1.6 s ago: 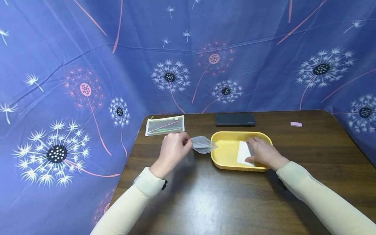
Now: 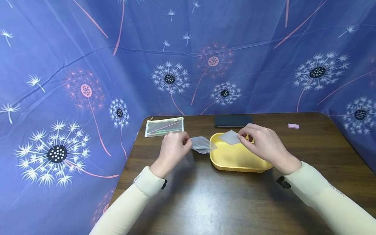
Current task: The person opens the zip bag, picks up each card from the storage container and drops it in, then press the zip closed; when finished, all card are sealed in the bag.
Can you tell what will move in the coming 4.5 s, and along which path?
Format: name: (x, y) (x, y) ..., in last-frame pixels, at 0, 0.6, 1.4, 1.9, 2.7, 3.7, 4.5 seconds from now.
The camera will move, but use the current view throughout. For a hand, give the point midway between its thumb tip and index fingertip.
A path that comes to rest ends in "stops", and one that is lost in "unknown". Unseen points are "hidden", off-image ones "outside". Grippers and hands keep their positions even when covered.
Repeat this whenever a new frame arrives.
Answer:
white card: (230, 138) (215, 142) (204, 146) (201, 146) stops
right hand: (244, 138) (230, 143) (217, 149) (212, 148) (212, 147) (210, 148) (205, 149)

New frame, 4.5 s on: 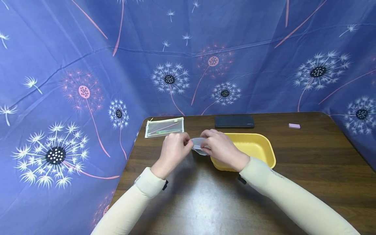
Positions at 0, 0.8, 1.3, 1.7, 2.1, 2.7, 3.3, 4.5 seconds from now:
clear plastic zip bag: (198, 146) (197, 143) (193, 142) (191, 145) (191, 147) (191, 148) (190, 150) (190, 152)
white card: (199, 148) hidden hidden (189, 152) (190, 153) (189, 153) hidden (190, 154)
left hand: (193, 143) (189, 140) (184, 136) (182, 137) (181, 140) stops
right hand: (205, 150) (205, 141) (210, 142) (207, 138) (206, 138) (202, 138) (184, 141) (197, 140)

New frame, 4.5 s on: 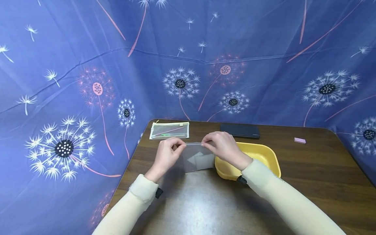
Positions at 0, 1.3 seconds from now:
clear plastic zip bag: (197, 157) (194, 166)
white card: (197, 159) (192, 169)
left hand: (188, 146) (182, 154)
right hand: (205, 146) (216, 156)

